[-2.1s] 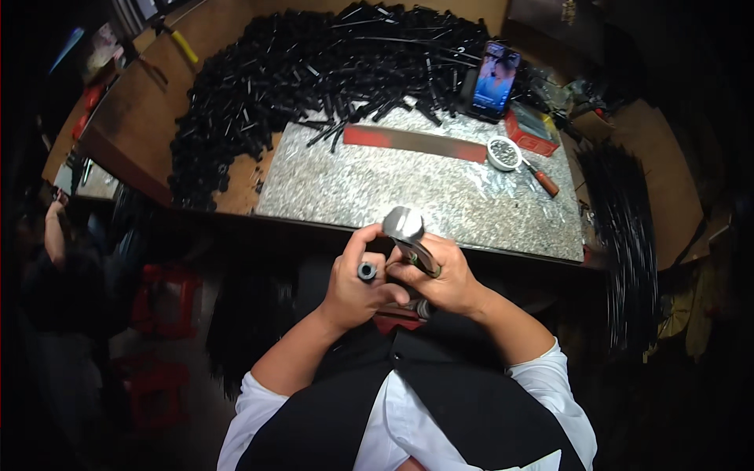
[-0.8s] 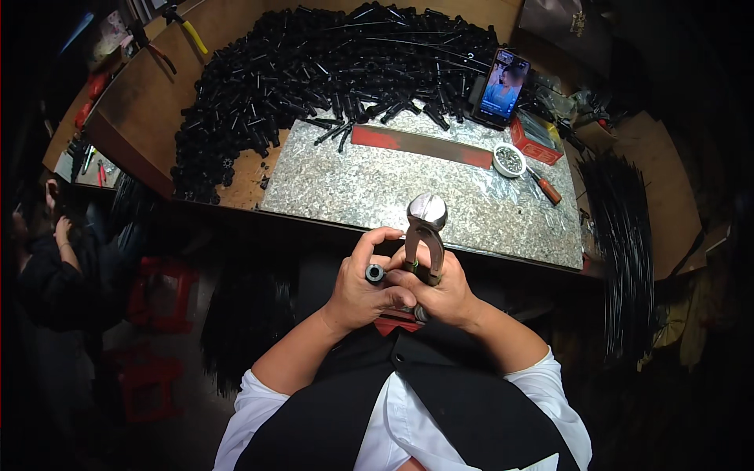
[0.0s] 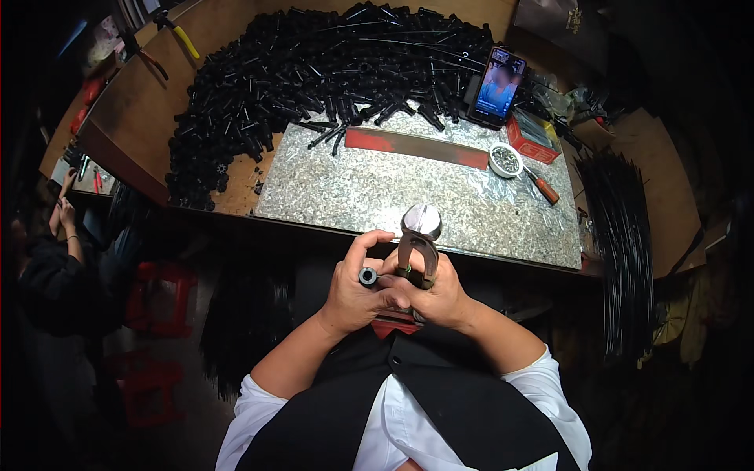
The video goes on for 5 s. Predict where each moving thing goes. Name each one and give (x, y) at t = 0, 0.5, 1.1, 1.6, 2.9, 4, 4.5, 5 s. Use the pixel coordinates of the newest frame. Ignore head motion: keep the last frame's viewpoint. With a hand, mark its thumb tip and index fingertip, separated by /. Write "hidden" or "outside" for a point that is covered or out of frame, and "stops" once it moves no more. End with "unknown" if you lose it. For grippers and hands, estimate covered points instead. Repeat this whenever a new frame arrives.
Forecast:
green-handled end-cutting pliers: (418, 246) (421, 269) (387, 229) (412, 277) (412, 274) (415, 288) (408, 296) (449, 206)
umbrella rib assembly with black plastic runner: (368, 278) (365, 277) (355, 278) (317, 263) (347, 271) (346, 275) (349, 277) (169, 272)
left hand: (411, 305)/(387, 235) (413, 300)/(381, 231) (396, 308)/(376, 234) (366, 281)/(342, 223) (398, 288)/(374, 244) (395, 311)/(376, 243) (387, 295)/(382, 247) (65, 293)/(96, 214)
right hand: (388, 283)/(381, 267) (380, 293)/(380, 275) (372, 290)/(377, 266) (449, 301)/(423, 255) (458, 280)/(429, 251) (460, 296)/(434, 268) (455, 312)/(421, 272) (459, 235)/(470, 195)

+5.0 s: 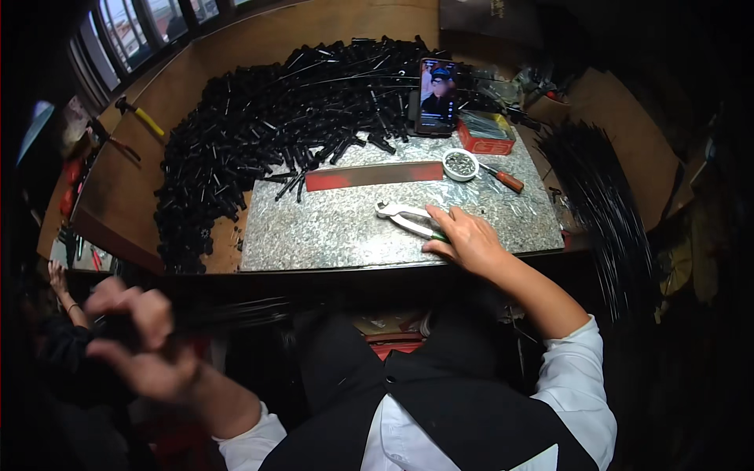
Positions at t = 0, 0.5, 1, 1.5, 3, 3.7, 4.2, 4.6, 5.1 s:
green-handled end-cutting pliers: (418, 223) (448, 217) stops
bundle of black umbrella ribs: hidden hidden hidden hidden (636, 123) (366, 155) (340, 220) (326, 202) (344, 206)
left hand: (96, 342)/(113, 281) (166, 294)/(186, 297) (271, 307)/(256, 299) (275, 299)/(278, 289) (319, 304)/(320, 290) (390, 224)/(414, 202) (272, 188)/(325, 162) (300, 182)/(326, 158) (356, 214)/(379, 207)
right hand: (433, 247)/(435, 208) (517, 205)/(524, 186) (610, 202)/(611, 199) (614, 200)/(617, 195) (633, 132)/(639, 126) (403, 182)/(394, 143) (394, 271)/(381, 189) (404, 245)/(411, 255) (398, 213)/(390, 219)

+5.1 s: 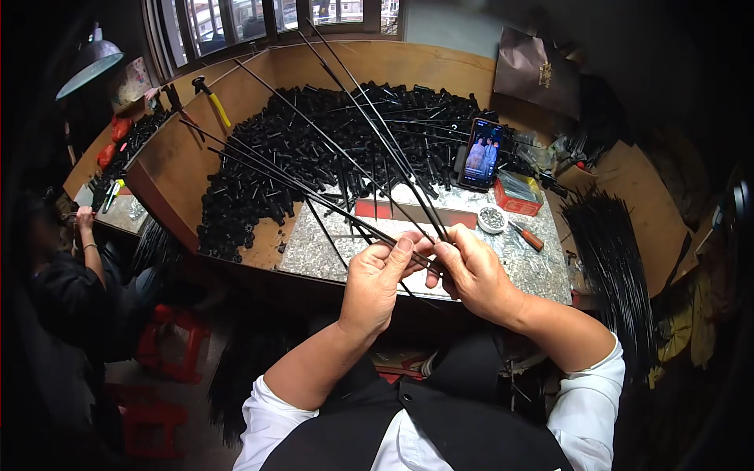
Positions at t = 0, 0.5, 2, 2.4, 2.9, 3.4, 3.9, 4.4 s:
bundle of black umbrella ribs: (395, 230) (384, 208) (361, 222) (352, 225) (365, 211) (371, 205) (368, 206) (320, 194)
single black umbrella rib: hidden hidden hidden hidden hidden hidden (423, 153) (556, 158)
left hand: (405, 238)/(423, 237) (346, 226)/(310, 202) (344, 208)/(322, 175) (332, 186)/(323, 178) (367, 198)/(353, 198) (377, 221)/(382, 208) (378, 215)/(379, 206) (326, 197)/(328, 189)
right hand: (439, 244)/(429, 249) (435, 261)/(441, 261) (422, 299)/(409, 270) (424, 311)/(407, 266) (429, 274)/(436, 260) (399, 244)/(410, 234) (443, 174)/(448, 181) (552, 122)/(545, 138)

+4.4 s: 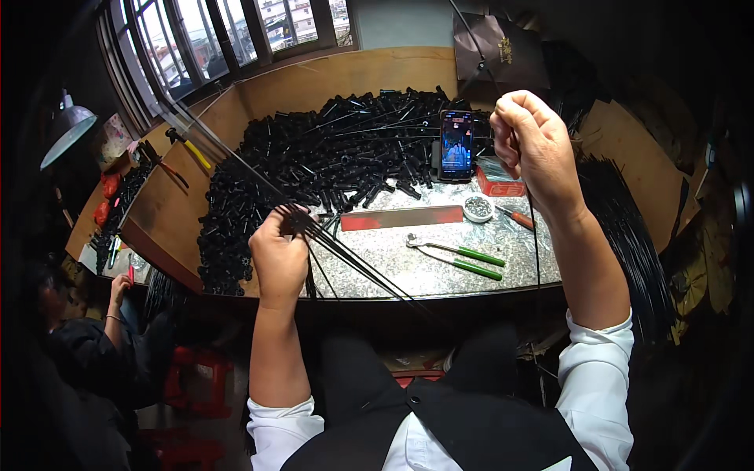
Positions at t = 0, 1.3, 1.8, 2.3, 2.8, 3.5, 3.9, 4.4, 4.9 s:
bundle of black umbrella ribs: (297, 220) (324, 253) (335, 245) (333, 240) (381, 241) (406, 224) (383, 220) (398, 269) (406, 269)
left hand: (303, 223)/(303, 214) (329, 228)/(333, 223) (352, 225)/(356, 223) (354, 227)/(360, 223) (391, 239)/(400, 203) (407, 225)/(421, 215) (398, 215)/(405, 198) (411, 322)/(423, 271) (421, 317)/(424, 271)
right hand: (501, 100)/(498, 118) (512, 246)/(516, 236) (614, 234)/(615, 233) (645, 213)/(646, 211) (515, 226)/(517, 234) (437, 287)/(430, 296) (422, 321)/(420, 330) (418, 329)/(417, 327) (419, 331)/(421, 322)

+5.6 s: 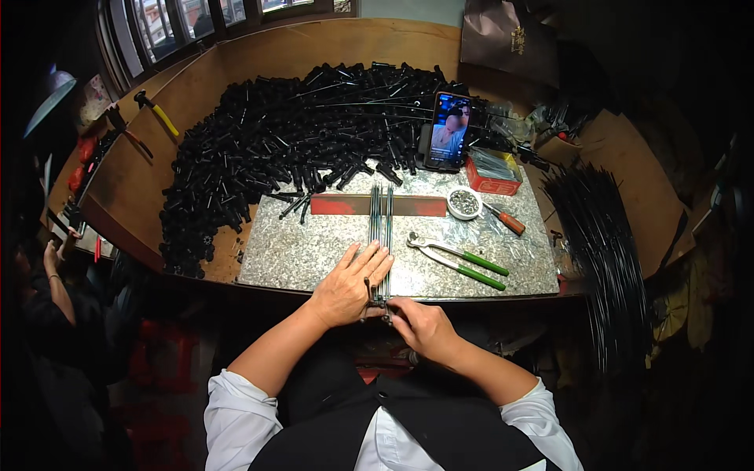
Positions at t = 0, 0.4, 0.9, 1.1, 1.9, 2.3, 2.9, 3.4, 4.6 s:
right hand: (390, 317)/(397, 309) (397, 310)/(402, 306) (396, 312)/(399, 305) (396, 312)/(398, 301) (394, 311)/(393, 299) (491, 175)/(490, 169) (506, 174)/(507, 168) (515, 164)/(514, 167) (426, 195)/(419, 190)

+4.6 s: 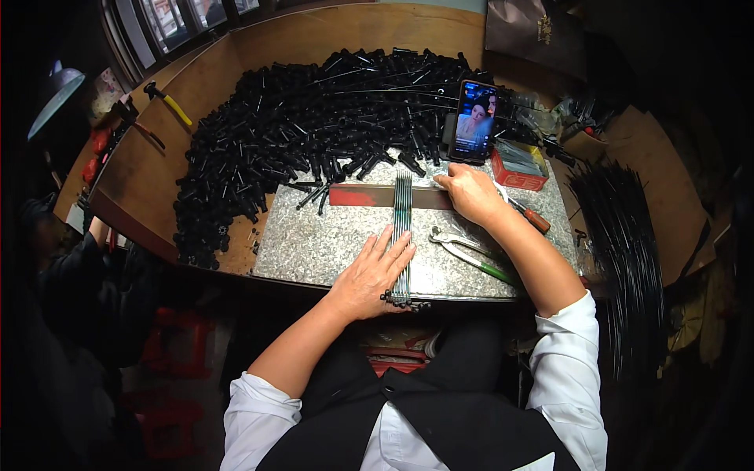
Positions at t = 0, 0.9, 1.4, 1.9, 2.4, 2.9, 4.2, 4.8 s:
right hand: (449, 187)/(442, 182) (447, 189)/(440, 183) (438, 185)/(427, 177) (439, 185)/(421, 177) (429, 185)/(418, 178) (502, 154)/(499, 152) (532, 157)/(527, 151) (446, 182)/(430, 169)

